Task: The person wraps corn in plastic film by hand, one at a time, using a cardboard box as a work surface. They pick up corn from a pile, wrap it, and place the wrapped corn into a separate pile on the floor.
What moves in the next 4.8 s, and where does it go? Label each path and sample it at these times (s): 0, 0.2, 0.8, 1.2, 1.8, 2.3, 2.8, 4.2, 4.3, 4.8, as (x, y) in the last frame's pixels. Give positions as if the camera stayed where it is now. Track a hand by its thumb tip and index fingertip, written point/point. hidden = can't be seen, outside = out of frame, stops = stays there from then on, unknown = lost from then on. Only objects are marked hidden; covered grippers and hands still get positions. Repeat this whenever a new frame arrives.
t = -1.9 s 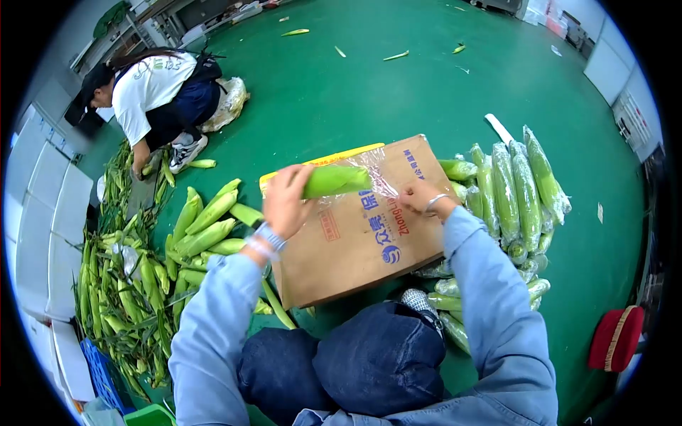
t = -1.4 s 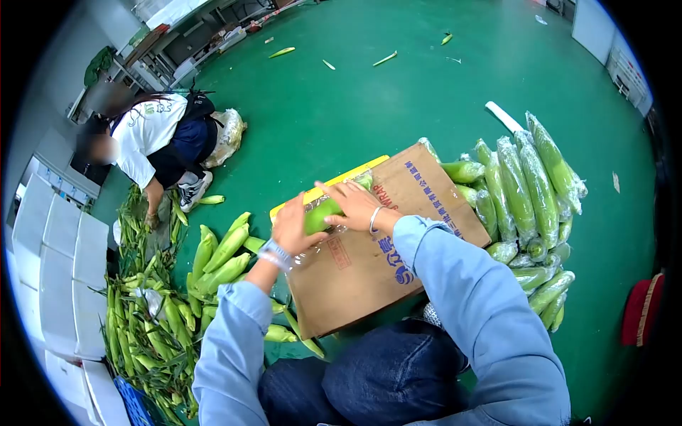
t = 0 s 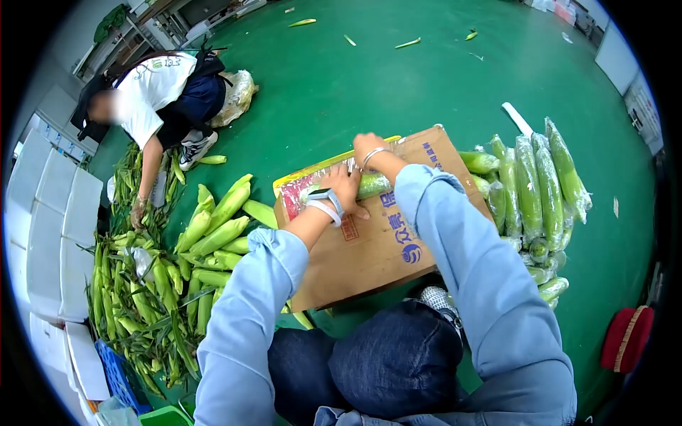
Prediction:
green corn cob: (350, 190) (346, 201) (290, 241) (310, 231) (549, 279) hidden hidden hidden hidden hidden
green corn cob: (242, 326) (242, 326) (242, 326) (242, 326) (242, 326) (235, 328) (227, 330) (332, 186) (330, 185) (370, 269)
left hand: (363, 218)/(353, 177) (354, 223)/(351, 196) (279, 236)/(300, 229) (292, 209)/(282, 205) (239, 308)/(223, 309) unknown
right hand: (359, 158)/(360, 149) (363, 167)/(363, 162) (323, 250)/(322, 230) (367, 254)/(369, 230) (523, 287)/(522, 281) unknown

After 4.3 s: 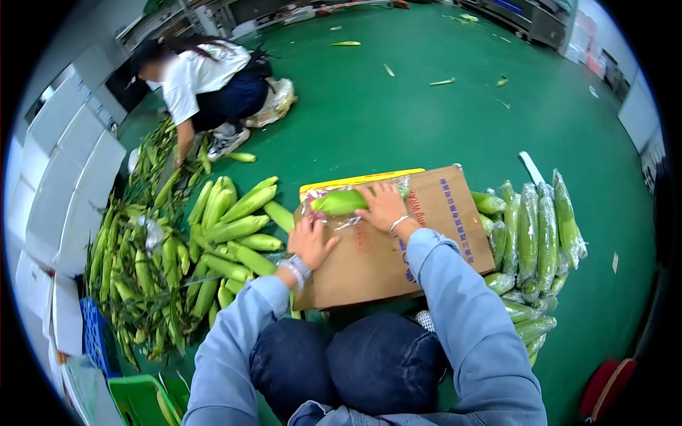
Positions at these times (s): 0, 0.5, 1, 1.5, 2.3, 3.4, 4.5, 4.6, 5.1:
green corn cob: (354, 200) (374, 282) (366, 250) (376, 220) (305, 240) (497, 353) hidden hidden hidden
green corn cob: (217, 331) (217, 331) (217, 331) (217, 331) (217, 331) (230, 308) (375, 185) (372, 184) (375, 198)
yellow roll of plastic film: (361, 180) (361, 184) (327, 192) (327, 192) (327, 192) (327, 192) (353, 181) (353, 179) (359, 180)
left hand: (334, 237)/(321, 227) (307, 294)/(318, 295) (395, 257)/(381, 245) (386, 244)/(394, 217) (294, 229)/(317, 230) (245, 319)/(229, 317) (353, 207)/(345, 180) (351, 208)/(343, 181) (356, 221)/(356, 188)
right hand: (356, 213)/(355, 186) (388, 291)/(386, 265) (378, 210)/(380, 190) (409, 194)/(412, 192) (326, 283)/(325, 274) (488, 339)/(482, 345) (414, 215)/(426, 214) (413, 211)/(423, 210) (364, 207)/(366, 187)

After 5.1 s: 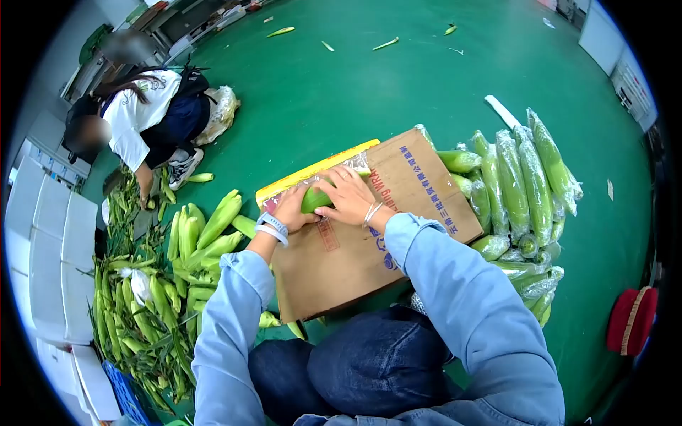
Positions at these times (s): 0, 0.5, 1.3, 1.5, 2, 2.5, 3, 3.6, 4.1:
green corn cob: (325, 194) (316, 192) (322, 240) (320, 224) (307, 317) (259, 311) (348, 292) (539, 284) hidden
green corn cob: hidden hidden hidden hidden hidden hidden hidden (229, 273) (222, 245)
left hand: (318, 219)/(309, 184) (279, 242)/(277, 242) (350, 250)/(333, 224) (349, 242)/(327, 210) (307, 335)/(331, 318) (254, 282)/(284, 262) (289, 245)/(285, 256) (237, 272)/(243, 273) (237, 252)/(221, 254)
right hand: (319, 204)/(316, 182) (331, 193)/(324, 170) (318, 200)/(310, 179) (316, 163)/(318, 147) (344, 184)/(347, 177) (304, 305)/(295, 282) (395, 265)/(392, 257) (528, 270)/(520, 262) (390, 253)/(403, 237)

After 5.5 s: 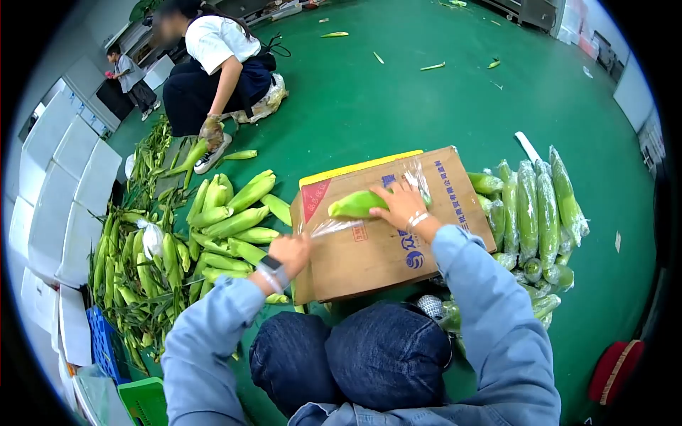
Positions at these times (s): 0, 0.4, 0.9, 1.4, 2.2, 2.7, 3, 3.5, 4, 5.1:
green corn cob: (375, 202) (383, 260) (364, 201) (328, 277) (316, 233) (548, 262) (533, 291) (533, 291) (533, 291) hidden
green corn cob: hidden hidden (224, 247) (224, 247) (224, 247) (224, 247) (281, 238) (288, 232) (267, 224) (360, 172)
left hand: (301, 245)/(299, 248) (364, 277)/(358, 275) (384, 228)/(382, 184) (334, 306)/(343, 294) (288, 200)/(276, 201) (264, 245)/(245, 242) (302, 260)/(286, 254) (274, 240)/(277, 245) (273, 234)/(268, 235) (325, 204)/(317, 199)
right hand: (372, 211)/(373, 189) (372, 264)/(373, 247) (367, 157)/(371, 147) (389, 172)/(388, 170) (364, 251)/(361, 234) (502, 286)/(509, 282) (511, 282)/(499, 281) (408, 192)/(425, 182) (420, 190)/(424, 199) (364, 178)/(367, 158)

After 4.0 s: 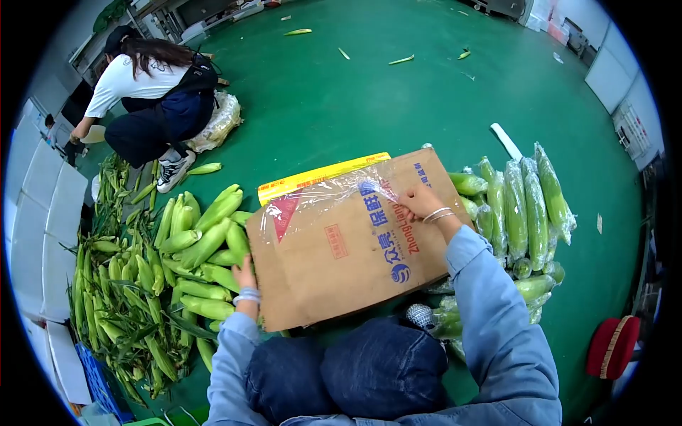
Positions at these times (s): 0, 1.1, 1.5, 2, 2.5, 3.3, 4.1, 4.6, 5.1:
green corn cob: (239, 245) (333, 185) (358, 289) (339, 235) (351, 216) (295, 246) (400, 301) (530, 285) (534, 290)
green corn cob: hidden hidden hidden hidden hidden hidden hidden (209, 307) (210, 256)
yellow roll of plastic film: (324, 175) (334, 172) (343, 170) (334, 172) stops
left hand: (246, 255)/(241, 256) (298, 225)/(289, 219) (307, 309)/(310, 312) (375, 255)/(363, 228) (359, 234)/(356, 214) (289, 245)/(303, 230) (351, 295)/(358, 308) (232, 286)/(229, 289) (199, 250)/(215, 247)
right hand: (401, 200)/(406, 209) (339, 193)/(341, 168) (371, 299)/(371, 273) (332, 186)/(327, 165) (370, 184)/(369, 178) (317, 282)/(315, 243) (456, 285)/(459, 273) (551, 272)/(542, 268) (503, 276)/(492, 278)

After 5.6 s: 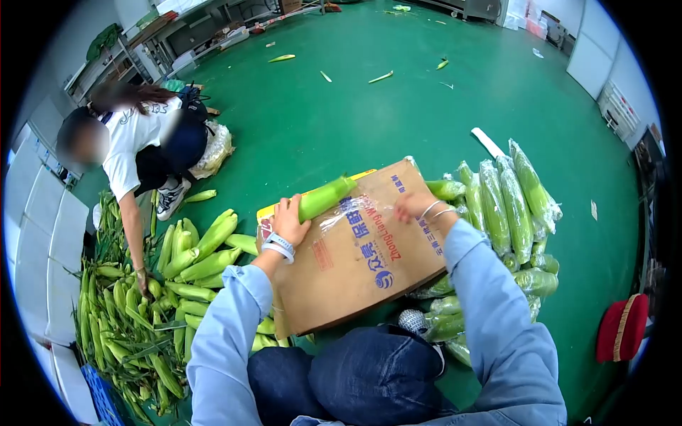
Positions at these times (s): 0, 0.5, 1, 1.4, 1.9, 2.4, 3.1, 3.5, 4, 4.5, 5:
green corn cob: (320, 200) (322, 211) (354, 292) (342, 266) (329, 227) (262, 317) (233, 311) (243, 295) (283, 294) (292, 324) (289, 306)
yellow roll of plastic film: (315, 193) (315, 193) (315, 195) (281, 231) stops
left hand: (307, 222)/(299, 194) (302, 255)/(287, 234) (295, 310)/(292, 316) (340, 288)/(329, 275) (342, 241)/(336, 214) (251, 335)/(275, 308) (252, 337)/(236, 289) (267, 327)/(235, 295) (293, 325)/(253, 295) (259, 344)/(326, 327) (256, 294)/(325, 306)
right hand: (398, 212)/(401, 216) (316, 226)/(308, 202) (353, 300)/(353, 279) (317, 240)/(319, 236) (343, 198)/(343, 194) (344, 222)/(347, 214) (280, 303)/(283, 238) (305, 330)/(313, 311) (367, 295)/(370, 295) (240, 286)/(233, 296) (285, 220)/(269, 242)

